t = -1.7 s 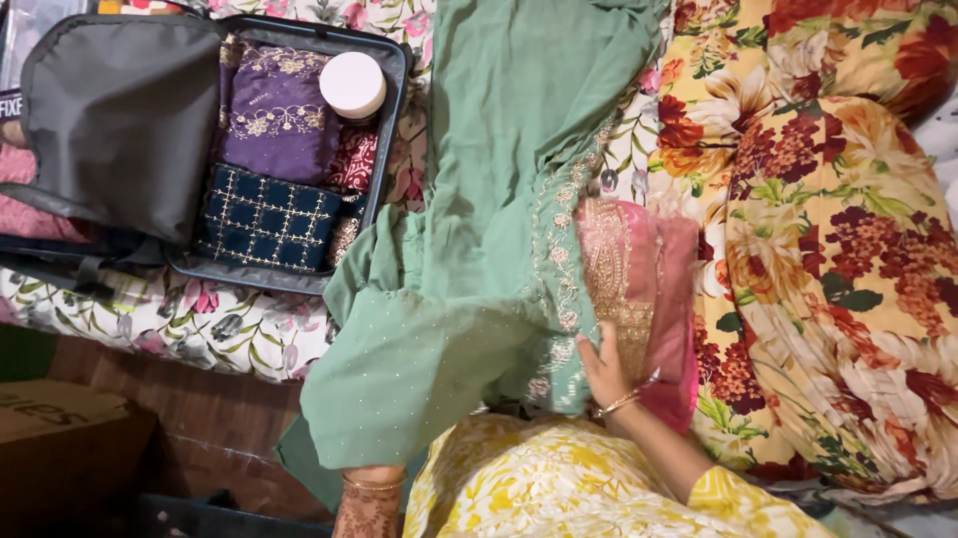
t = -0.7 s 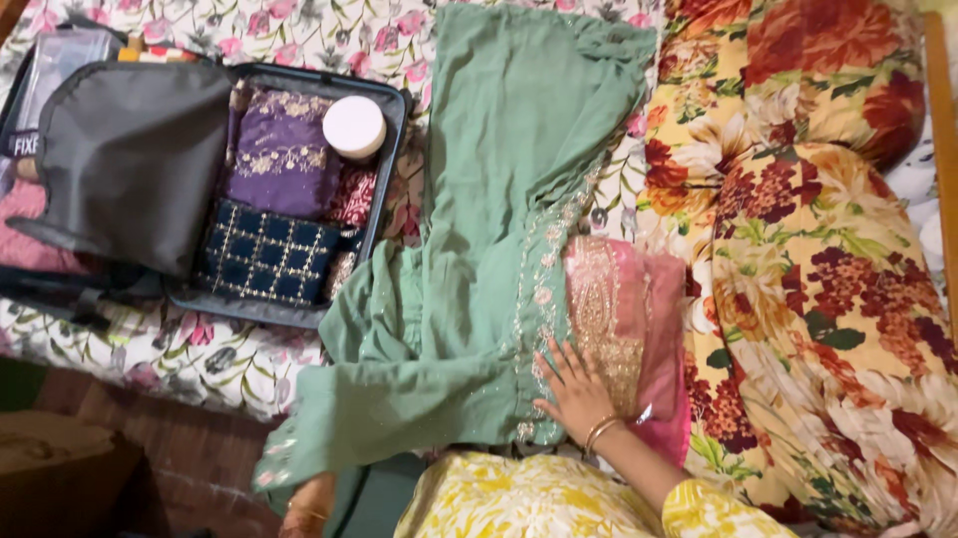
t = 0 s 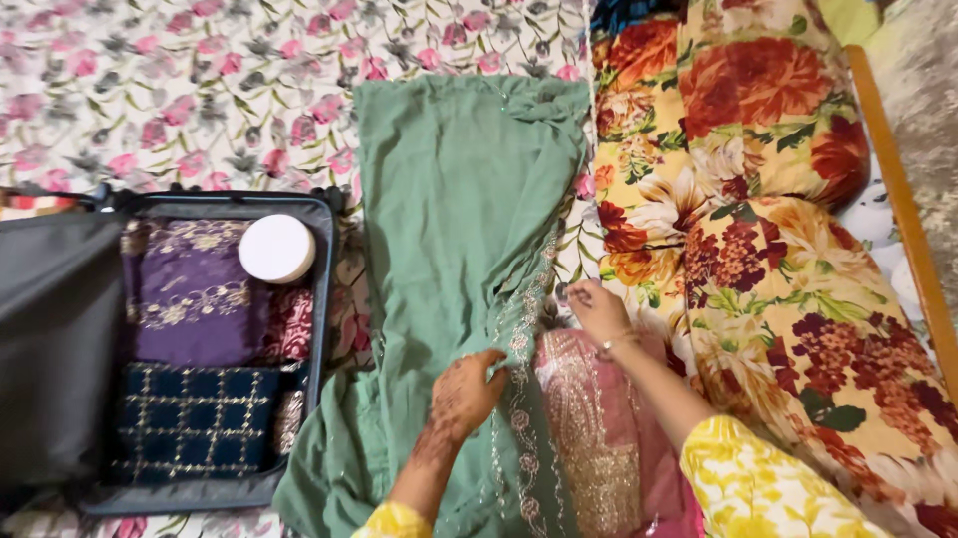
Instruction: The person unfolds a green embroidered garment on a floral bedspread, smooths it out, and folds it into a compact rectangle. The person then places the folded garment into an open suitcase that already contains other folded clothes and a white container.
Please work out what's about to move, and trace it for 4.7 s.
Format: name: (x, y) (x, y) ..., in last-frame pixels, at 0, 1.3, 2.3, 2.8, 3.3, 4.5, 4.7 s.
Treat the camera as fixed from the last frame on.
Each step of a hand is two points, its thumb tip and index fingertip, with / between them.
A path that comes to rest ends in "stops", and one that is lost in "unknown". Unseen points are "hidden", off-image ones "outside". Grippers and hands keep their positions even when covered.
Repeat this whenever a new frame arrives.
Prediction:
green embroidered garment: (454, 314) (464, 305) (469, 293) (482, 293) (475, 289) (463, 282) (464, 284)
left hand: (503, 371)/(499, 354) (500, 282)/(505, 270) (550, 289)/(551, 286) (553, 289)/(555, 284) (561, 293)/(562, 287) (501, 297)/(489, 292) (501, 300)/(489, 295)
right hand: (569, 302)/(566, 295) (545, 271)/(545, 272) (585, 234)/(590, 213) (624, 170)/(616, 166) (578, 172)/(598, 184) (475, 146)/(474, 129) (506, 171)/(503, 162)

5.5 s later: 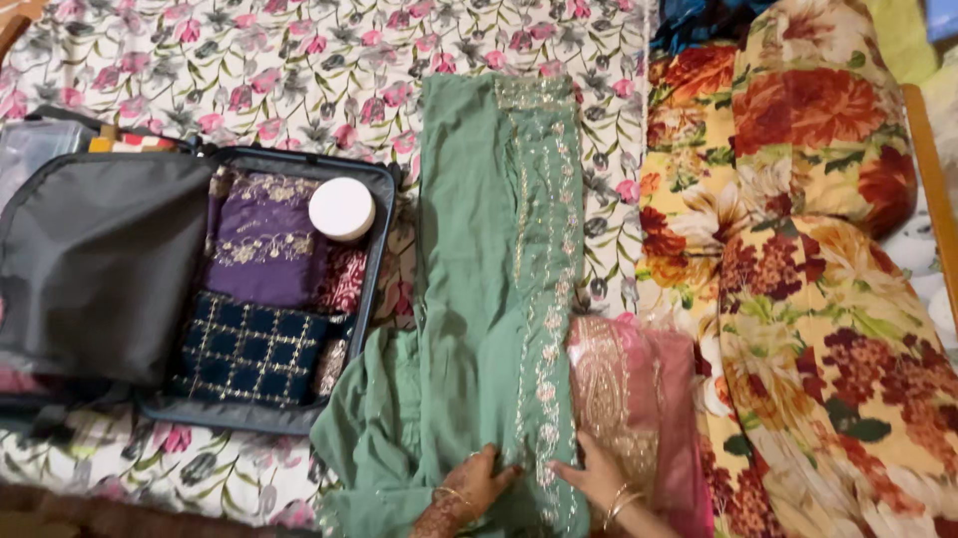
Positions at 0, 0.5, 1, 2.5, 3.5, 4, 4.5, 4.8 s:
green embroidered garment: (497, 291) (482, 289) (483, 308) (494, 292) (494, 298) (496, 280) (497, 281) (487, 295)
left hand: (513, 468)/(493, 460) outside/(452, 537) outside (532, 400)/(516, 388) (548, 335)/(541, 332) (514, 299)/(513, 285) (501, 359)/(481, 327) (520, 448)/(506, 397)
right hand: (558, 461)/(572, 442) (576, 468)/(585, 451) (577, 468)/(586, 452) (598, 481)/(595, 468) (628, 332)/(624, 323) (589, 302)/(583, 281) (589, 311)/(590, 298) (522, 392)/(526, 354)

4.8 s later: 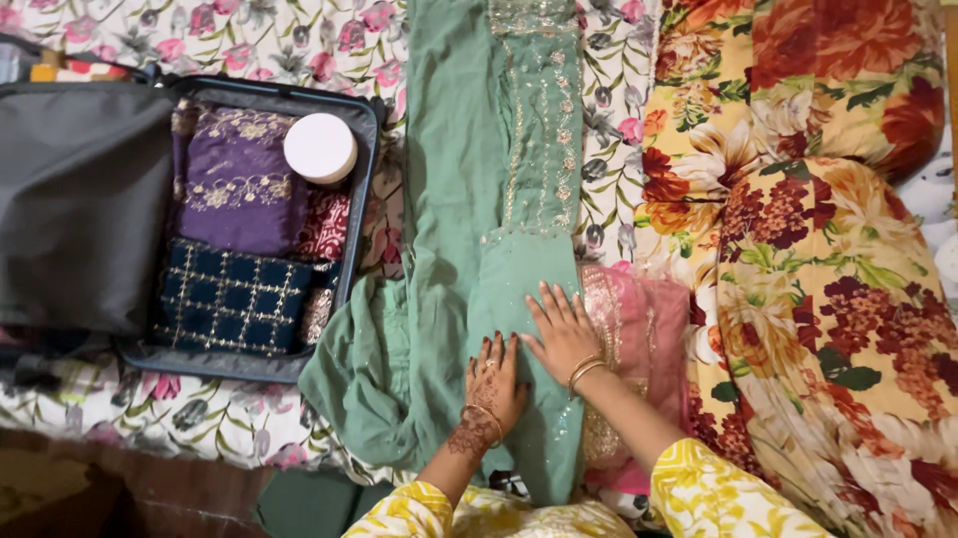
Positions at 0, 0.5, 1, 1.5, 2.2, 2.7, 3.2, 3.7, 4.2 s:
green embroidered garment: (494, 232) (491, 253) (490, 246) (478, 241) (425, 279) (445, 271) (480, 254) (476, 257) (483, 243)
left hand: (522, 385)/(510, 335) (419, 408)/(385, 376) (340, 382)/(321, 377) (320, 359)/(331, 354) (276, 391)/(287, 368) (442, 503)/(430, 468) (430, 484)/(414, 456) (439, 442)/(454, 409) (424, 416)/(433, 393)
right hand: (526, 330)/(531, 294) (501, 375)/(500, 335) (440, 395)/(437, 359) (453, 372)/(451, 355) (420, 419)/(418, 384) (500, 373)/(461, 365) (607, 408)/(575, 373) (573, 422)/(540, 398) (594, 367)/(593, 342)

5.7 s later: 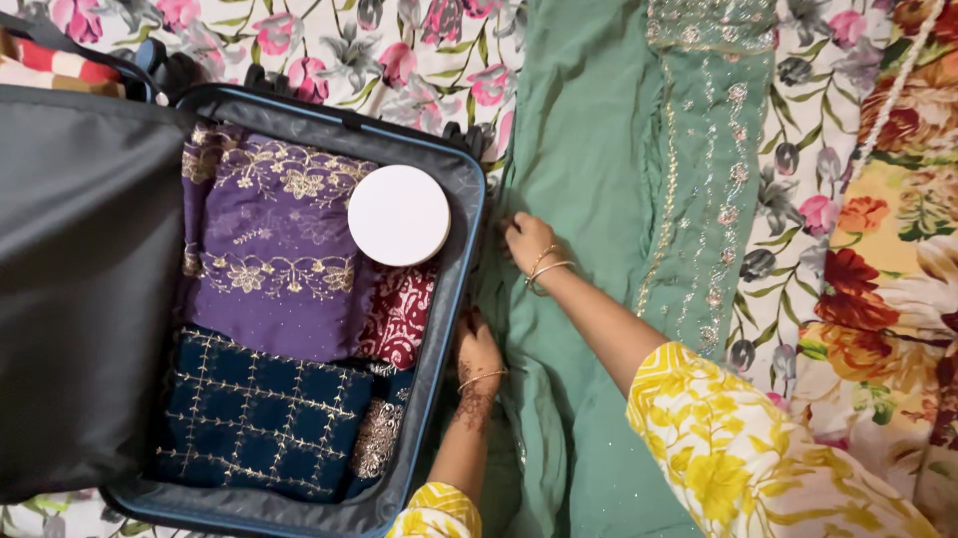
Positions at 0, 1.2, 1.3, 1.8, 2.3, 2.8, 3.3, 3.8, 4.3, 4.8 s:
green embroidered garment: (614, 321) (608, 326) (608, 326) (611, 322) (613, 307) (636, 322) (633, 329) (636, 310) (645, 279) (640, 280)
left hand: (478, 313)/(469, 308) (550, 338)/(525, 321) (545, 331)/(524, 322) (497, 350)/(464, 332) (501, 359)/(501, 336) (605, 383)/(603, 364) (600, 245)/(594, 196) (604, 244)/(593, 187) (591, 231)/(585, 177) (591, 229)/(586, 176)
right hand: (501, 228)/(510, 234) (559, 289)/(551, 281) (545, 294)/(549, 265) (510, 275)/(505, 255) (507, 215)/(516, 174) (615, 244)/(621, 218) (606, 247)/(612, 227) (591, 155)/(608, 145) (586, 35)/(602, 5) (644, 15)/(666, 1)

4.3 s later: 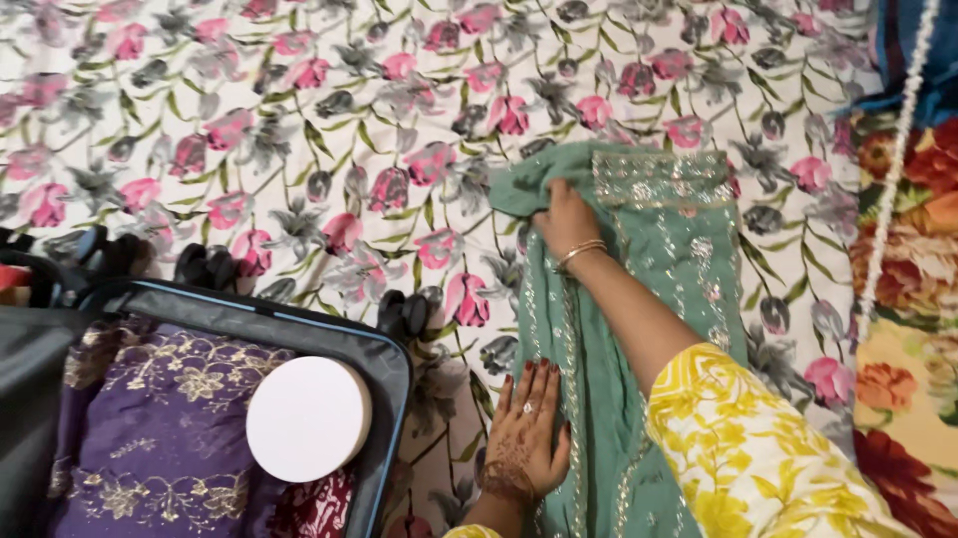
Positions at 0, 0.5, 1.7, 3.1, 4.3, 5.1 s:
green embroidered garment: (636, 486) (631, 484) (618, 514) outside outside outside
left hand: (562, 427)/(548, 366) (562, 426)/(549, 364) (580, 455)/(547, 388) outside outside outside
right hand: (545, 207)/(556, 181) (601, 185)/(622, 170) (573, 398)/(598, 381) outside unknown

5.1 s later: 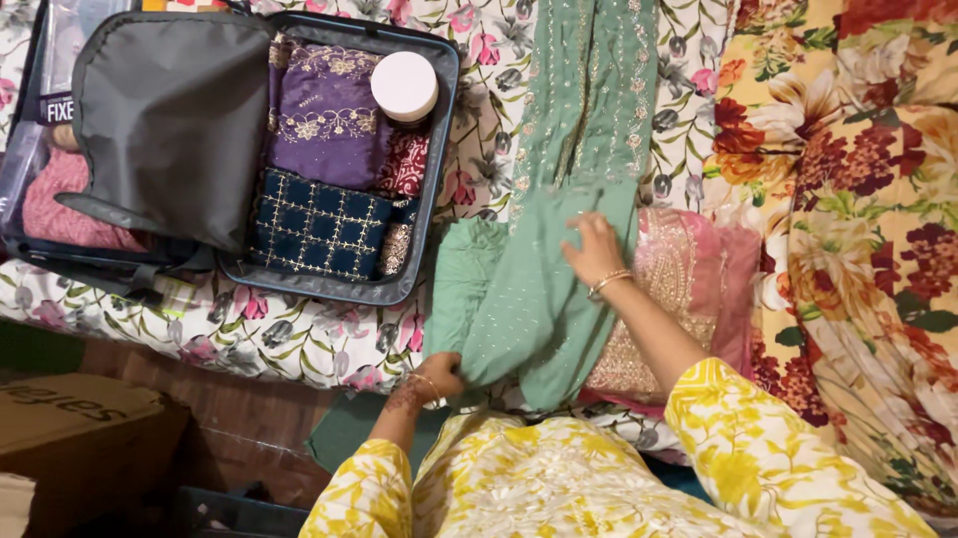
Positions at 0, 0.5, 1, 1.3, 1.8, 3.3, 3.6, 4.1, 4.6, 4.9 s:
green embroidered garment: (579, 172) (578, 172) (579, 167) (578, 176) (566, 179) (566, 149) (575, 135) (572, 159) (578, 170) (578, 172)
left hand: (454, 383)/(460, 371) (477, 367)/(478, 352) (465, 325)/(455, 320) (535, 327)/(517, 329) (491, 331)/(486, 329) (529, 323)/(532, 297) (515, 335)/(528, 301) (493, 343)/(500, 323) (475, 401)/(456, 384) (476, 409)/(465, 401)
right hand: (564, 242)/(571, 224) (549, 290)/(565, 288) (587, 272)/(589, 261) (571, 189)/(568, 182) (553, 205)/(557, 193) (602, 148)/(584, 139) (611, 132)/(593, 128) (567, 283)/(568, 255) (552, 413)/(558, 399) (565, 402)/(567, 403)

